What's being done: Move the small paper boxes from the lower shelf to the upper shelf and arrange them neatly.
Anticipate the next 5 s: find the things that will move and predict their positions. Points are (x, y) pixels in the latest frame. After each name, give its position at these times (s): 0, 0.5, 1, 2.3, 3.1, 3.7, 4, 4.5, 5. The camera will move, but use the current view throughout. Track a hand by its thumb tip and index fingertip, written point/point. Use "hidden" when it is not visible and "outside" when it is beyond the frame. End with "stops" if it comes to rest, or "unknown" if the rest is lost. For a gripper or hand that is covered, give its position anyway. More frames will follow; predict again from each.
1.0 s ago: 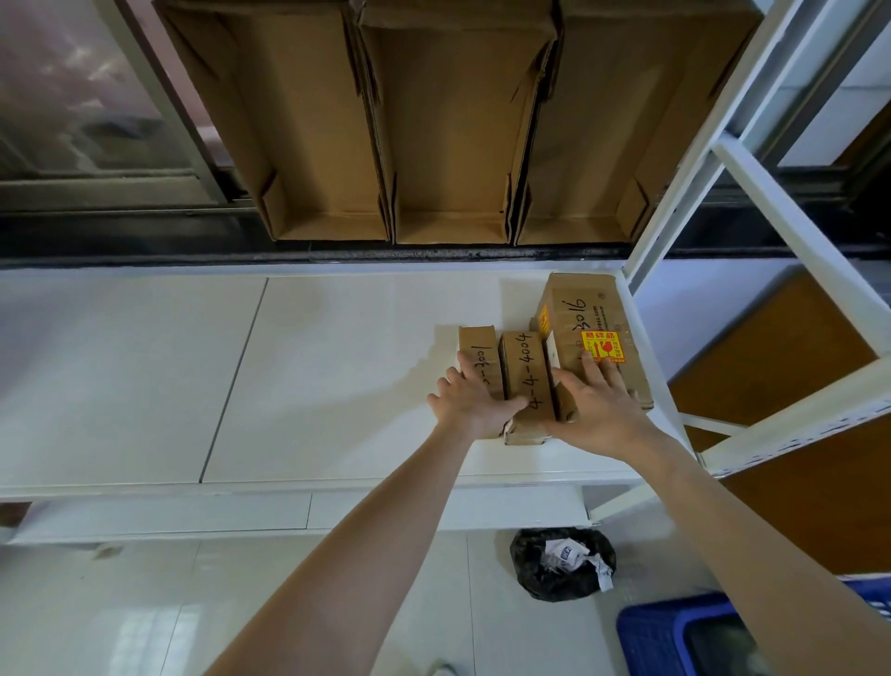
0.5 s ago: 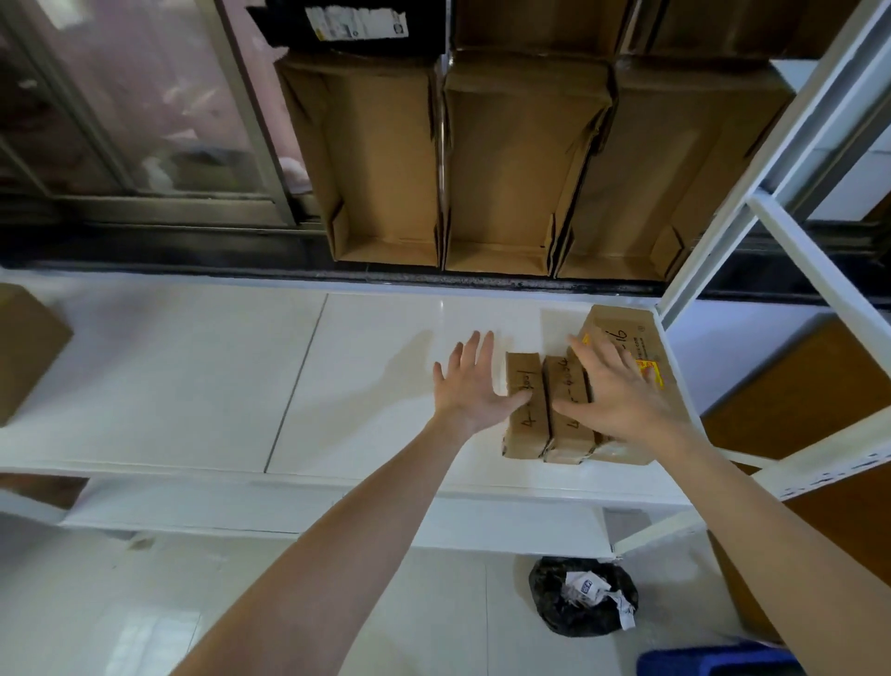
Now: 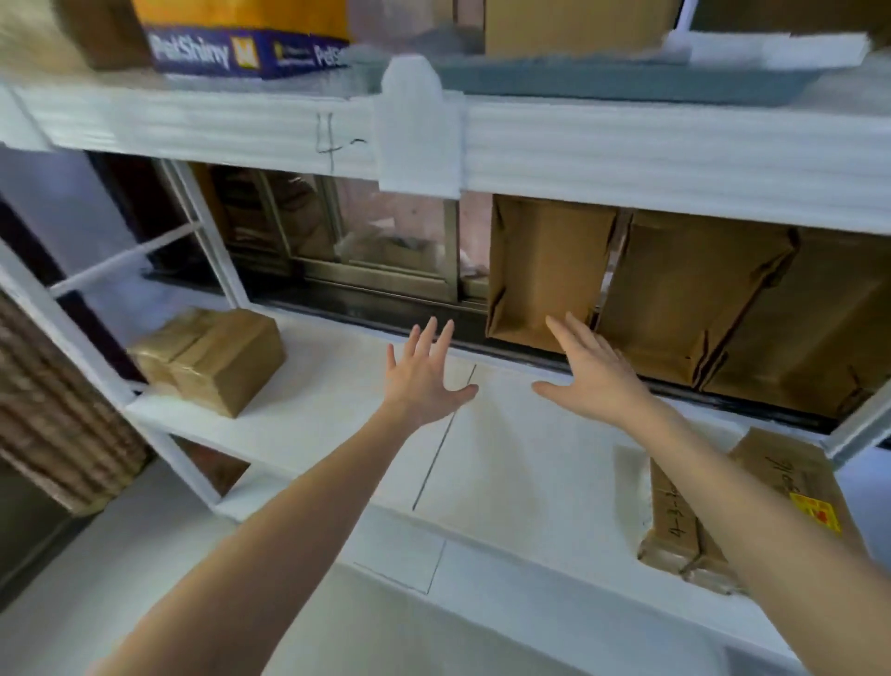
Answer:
plain brown cardboard box: (231, 361) (231, 361) (231, 361) (262, 344) (279, 341) (320, 343) (396, 360) (591, 387) (681, 368)
worn tape-wrapped cardboard box: (170, 348) (170, 348) (170, 348) (170, 348) (193, 338) (236, 311) (304, 321) (468, 344) (548, 338)
left hand: (479, 379)/(449, 315) (241, 343)/(207, 284) (183, 365)/(150, 323) (228, 346)/(241, 299) (211, 362)/(188, 317) (243, 339)/(237, 285) (312, 349)/(301, 289) (469, 380)/(459, 311) (562, 365)/(540, 305)
right hand: (529, 380)/(546, 312) (304, 341)/(306, 273) (233, 356)/(224, 300) (247, 347)/(232, 289) (244, 348)/(260, 294) (284, 353)/(311, 290) (359, 375)/(387, 302) (566, 423)/(591, 327) (676, 400)/(695, 313)

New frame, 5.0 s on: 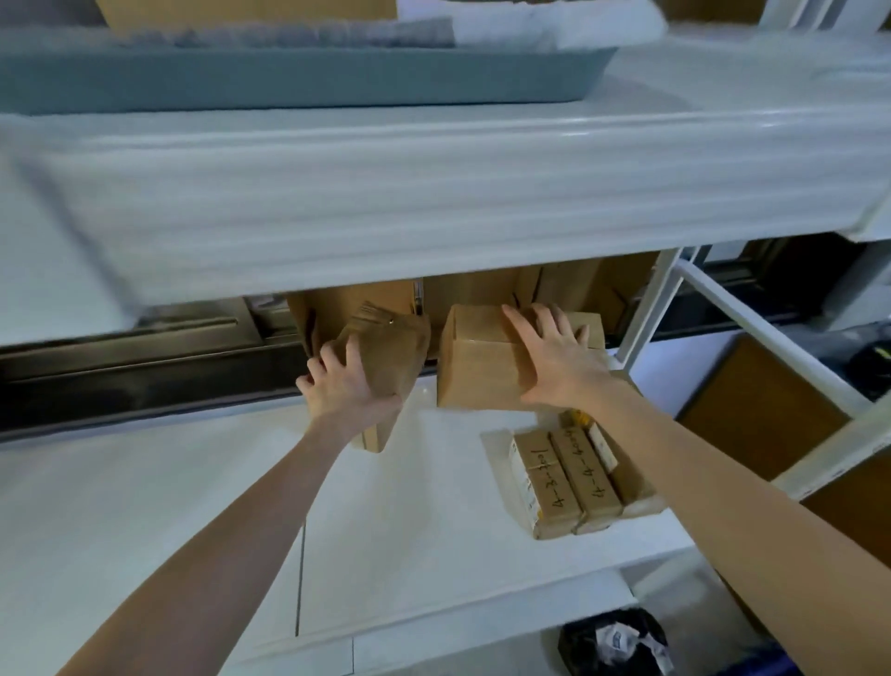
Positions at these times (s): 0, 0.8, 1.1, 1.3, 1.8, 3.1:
plain brown cardboard box: (512, 357) (523, 396) (532, 406) (535, 408) (546, 414) (543, 396)
worn tape-wrapped cardboard box: (376, 372) (414, 431) (431, 442) (430, 461) (460, 510) (509, 480)
left hand: (401, 396)/(353, 336) (452, 445)/(390, 408) (469, 456)/(408, 422) (469, 469)/(406, 439) (501, 527)/(434, 491) (546, 489)/(482, 451)
right hand: (520, 392)/(508, 301) (530, 429)/(502, 360) (538, 438)/(511, 373) (540, 436)/(513, 375) (548, 455)/(521, 402) (584, 468)/(559, 412)

